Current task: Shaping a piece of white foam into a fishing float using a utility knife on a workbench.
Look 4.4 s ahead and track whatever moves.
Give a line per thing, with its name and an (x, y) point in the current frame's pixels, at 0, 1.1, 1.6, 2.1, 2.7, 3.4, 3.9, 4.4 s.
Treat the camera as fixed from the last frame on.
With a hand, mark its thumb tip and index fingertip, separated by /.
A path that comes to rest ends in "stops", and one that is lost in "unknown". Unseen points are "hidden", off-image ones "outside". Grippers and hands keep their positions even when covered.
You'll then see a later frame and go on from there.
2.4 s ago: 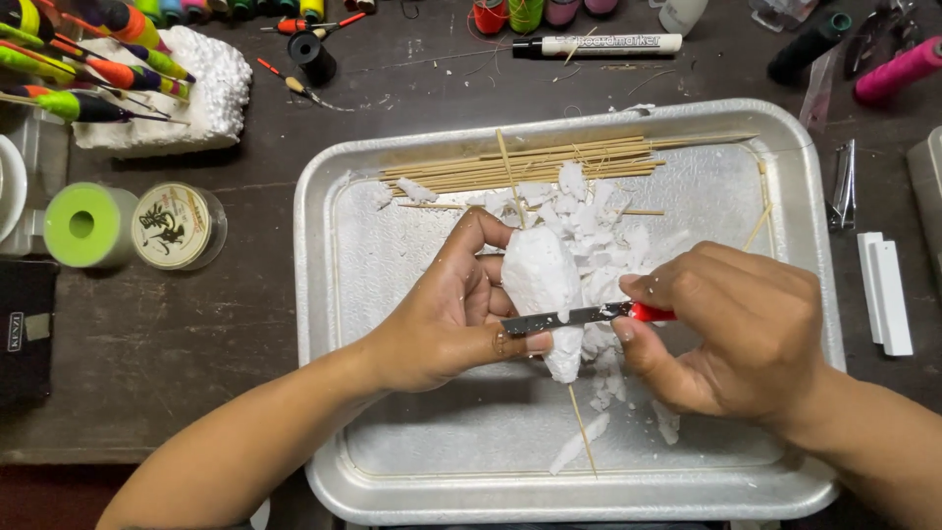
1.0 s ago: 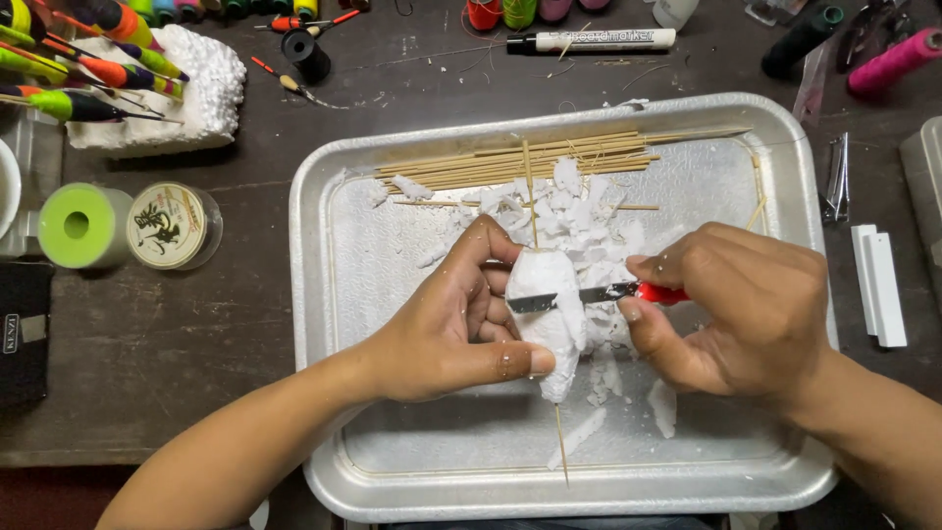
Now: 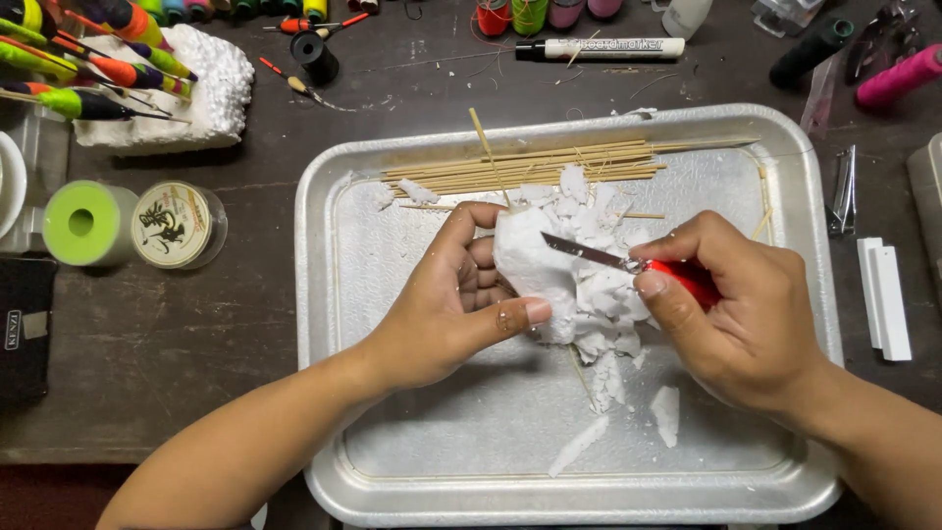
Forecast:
white foam float on a bamboo skewer: (536, 269) (550, 317) (558, 335) (560, 339) (554, 320) (544, 302) (550, 324) (550, 331)
red-handled utility knife: (643, 268) (629, 308) (625, 312) (631, 305) (638, 258) (626, 295) (638, 299) (633, 315)
left hand: (542, 311)/(521, 239) (554, 354)/(525, 291) (558, 370)/(537, 304) (558, 376)/(536, 304) (549, 354)/(557, 286) (550, 339)/(558, 252) (559, 362)/(551, 300) (559, 367)/(547, 307)
right hand: (649, 278)/(650, 266) (627, 320)/(651, 304) (623, 326)/(650, 310) (629, 314)/(651, 299) (644, 260)/(651, 282) (624, 306)/(651, 296) (636, 306)/(651, 293) (632, 325)/(657, 309)

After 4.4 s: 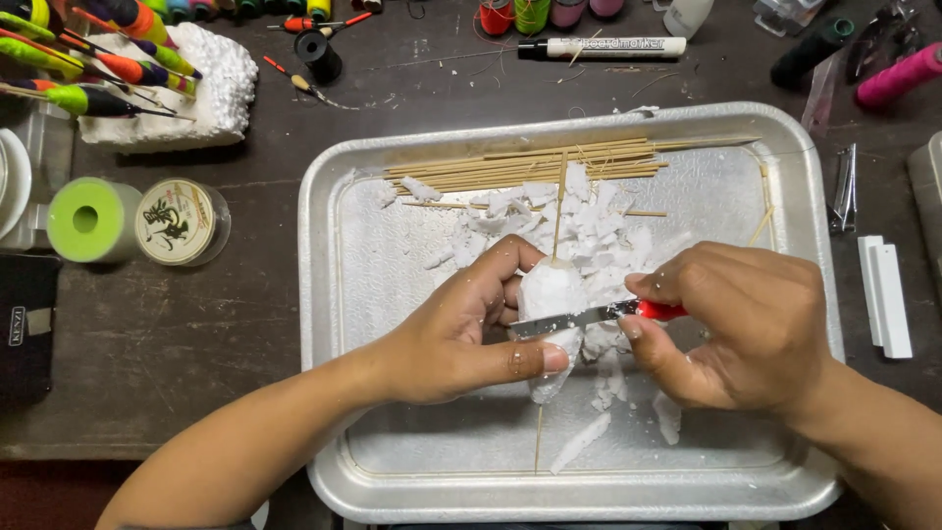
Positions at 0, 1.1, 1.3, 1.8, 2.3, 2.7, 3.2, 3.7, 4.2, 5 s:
white foam float on a bamboo skewer: (551, 324) (556, 334) (556, 339) (552, 324) (530, 286) (520, 265) (508, 257) (498, 251) (541, 282) (547, 309)
red-handled utility knife: (633, 308) (638, 300) (632, 305) (651, 268) (647, 266) (656, 255) (661, 248) (644, 251) (667, 246) (626, 301)
left hand: (559, 359)/(548, 300) (563, 378)/(555, 314) (566, 380)/(550, 318) (559, 367)/(548, 296) (524, 305)/(536, 234) (488, 272)/(532, 222) (476, 262)/(528, 208) (467, 257)/(501, 204) (531, 297)/(533, 228) (543, 329)/(533, 261)
right hand: (632, 317)/(657, 303) (636, 309)/(664, 299) (627, 316)/(658, 303) (652, 281)/(656, 267) (658, 265)/(636, 231) (665, 243)/(630, 209) (676, 238)/(648, 202) (656, 239)/(605, 237) (659, 265)/(652, 217) (629, 313)/(655, 300)

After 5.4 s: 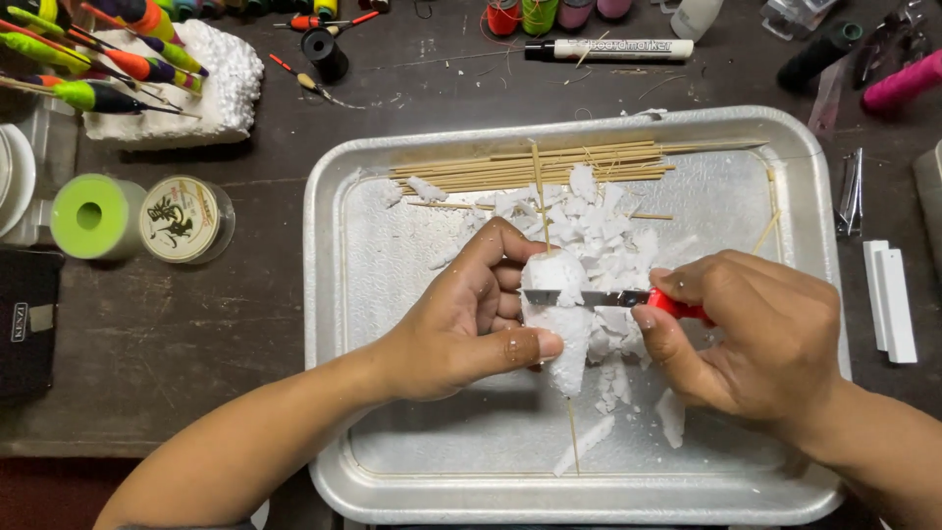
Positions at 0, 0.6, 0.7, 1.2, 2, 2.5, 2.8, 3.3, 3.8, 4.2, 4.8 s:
white foam float on a bamboo skewer: (556, 318) (555, 316) (554, 310) (563, 321) (564, 343) (569, 354) (561, 333) (565, 320) (567, 336) stops
red-handled utility knife: (645, 299) (664, 263) (666, 266) (626, 316) (643, 310) (633, 316) (652, 274) (621, 321) (630, 319) (631, 318) (646, 298)
left hand: (554, 347)/(544, 274) (548, 342)/(543, 271) (547, 329)/(548, 256) (562, 351)/(570, 265) (563, 366)/(585, 288) (563, 380)/(591, 301) (561, 362)/(569, 286) (570, 358)/(559, 271) (573, 371)/(563, 296) (574, 381)/(575, 301) (572, 381)/(561, 301)
right hand: (649, 310)/(675, 298) (672, 275)/(686, 267) (675, 279)/(687, 266) (633, 328)/(654, 310) (647, 324)/(671, 303) (636, 330)/(660, 308) (661, 288)/(673, 273) (624, 334)/(652, 316) (633, 333)/(660, 315) (634, 335)/(662, 314) (650, 308)/(677, 299)

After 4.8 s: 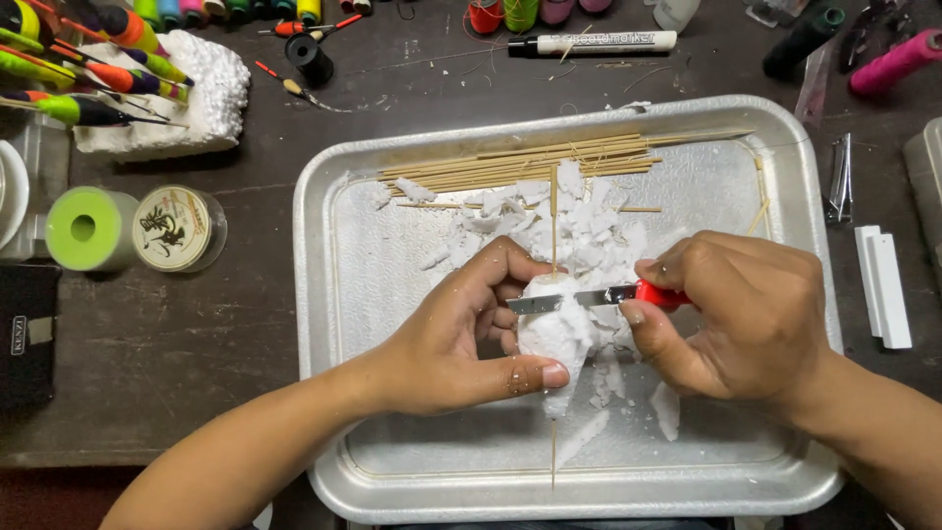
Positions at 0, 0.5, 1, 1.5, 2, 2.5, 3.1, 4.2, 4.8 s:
white foam float on a bamboo skewer: (555, 339) (551, 320) (548, 296) (549, 310) (547, 317) (533, 288) (523, 284) (537, 295) (537, 313)
red-handled utility knife: (633, 293) (643, 258) (615, 306) (611, 318) (635, 293) (636, 277) (633, 281) (607, 292) (624, 300)
left hand: (560, 378)/(548, 298) (553, 355)/(558, 273) (546, 330)/(536, 249) (542, 345)/(539, 255) (540, 342)/(550, 263) (522, 303)/(523, 234) (507, 283)/(523, 224) (545, 322)/(537, 243) (545, 342)/(539, 263)
right hand: (635, 302)/(664, 293) (652, 264)/(663, 266) (622, 320)/(652, 310) (616, 331)/(643, 315) (642, 304)/(668, 290) (650, 266)/(659, 308) (635, 256)/(626, 316) (604, 305)/(629, 290) (621, 309)/(648, 307)

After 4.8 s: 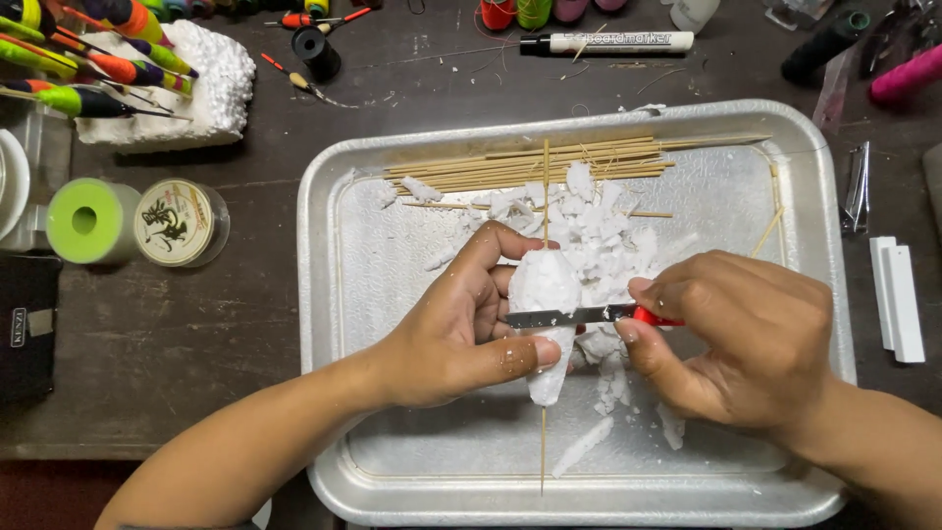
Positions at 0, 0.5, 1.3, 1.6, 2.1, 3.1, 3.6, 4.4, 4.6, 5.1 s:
white foam float on a bamboo skewer: (543, 321) (549, 330) (551, 319) (555, 324) (553, 330) (557, 333) (552, 321) (549, 305) (542, 298) (555, 303)
red-handled utility knife: (633, 311) (629, 312) (649, 280) (622, 319) (626, 320) (636, 305) (648, 290) (651, 261) (647, 271) (619, 305)
left hand: (551, 351)/(546, 269) (554, 365)/(552, 278) (562, 357)/(553, 263) (577, 374)/(558, 286) (577, 380)/(556, 305) (578, 391)/(562, 306) (574, 378)/(557, 292) (555, 329)/(556, 236) (540, 311)/(538, 238) (557, 334)/(541, 246)
right hand: (630, 320)/(657, 317) (627, 322)/(653, 319) (653, 292)/(666, 280) (622, 332)/(648, 315) (628, 332)/(650, 321) (638, 315)/(664, 307) (658, 300)/(652, 286) (659, 275)/(621, 241) (656, 284)/(631, 232) (615, 319)/(649, 303)

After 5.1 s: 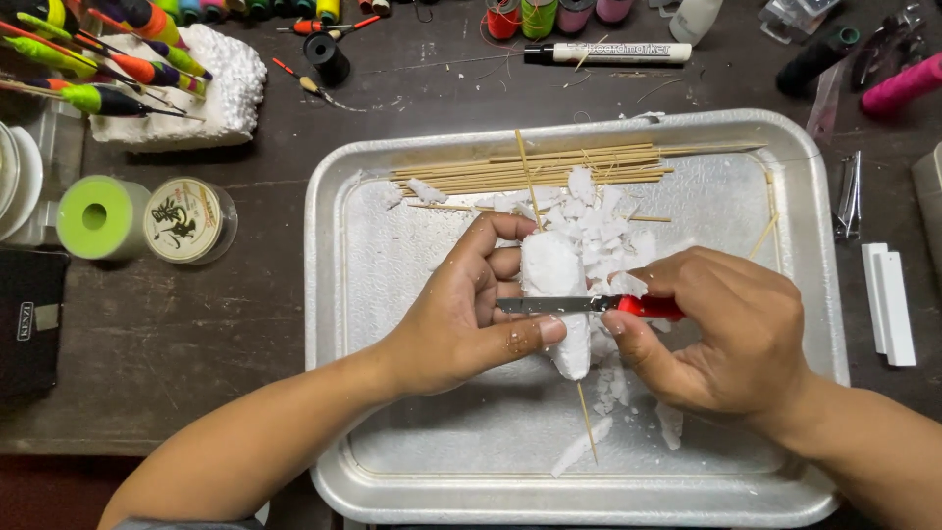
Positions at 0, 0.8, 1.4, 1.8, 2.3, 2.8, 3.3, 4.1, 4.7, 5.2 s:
white foam float on a bamboo skewer: (555, 300) (552, 315) (559, 325) (561, 330) (551, 311) (565, 308) (532, 277) (553, 316) (562, 332) (563, 341)
red-handled utility knife: (617, 303) (629, 308) (623, 314) (622, 316) (642, 278) (636, 291) (639, 267) (629, 301) (622, 309) (625, 309)
left hand: (557, 330)/(542, 245) (558, 346)/(536, 275) (563, 357)/(539, 286) (563, 367)/(542, 290) (550, 345)/(543, 265) (568, 356)/(555, 260) (520, 285)/(555, 227) (554, 342)/(565, 281) (563, 360)/(572, 299) (566, 369)/(571, 308)
right hand: (613, 316)/(646, 301) (624, 317)/(657, 309) (621, 324)/(651, 311) (620, 328)/(660, 321) (651, 286)/(678, 297) (636, 307)/(603, 271) (655, 273)/(616, 242) (629, 310)/(657, 299) (627, 321)/(661, 310) (627, 321)/(640, 278)

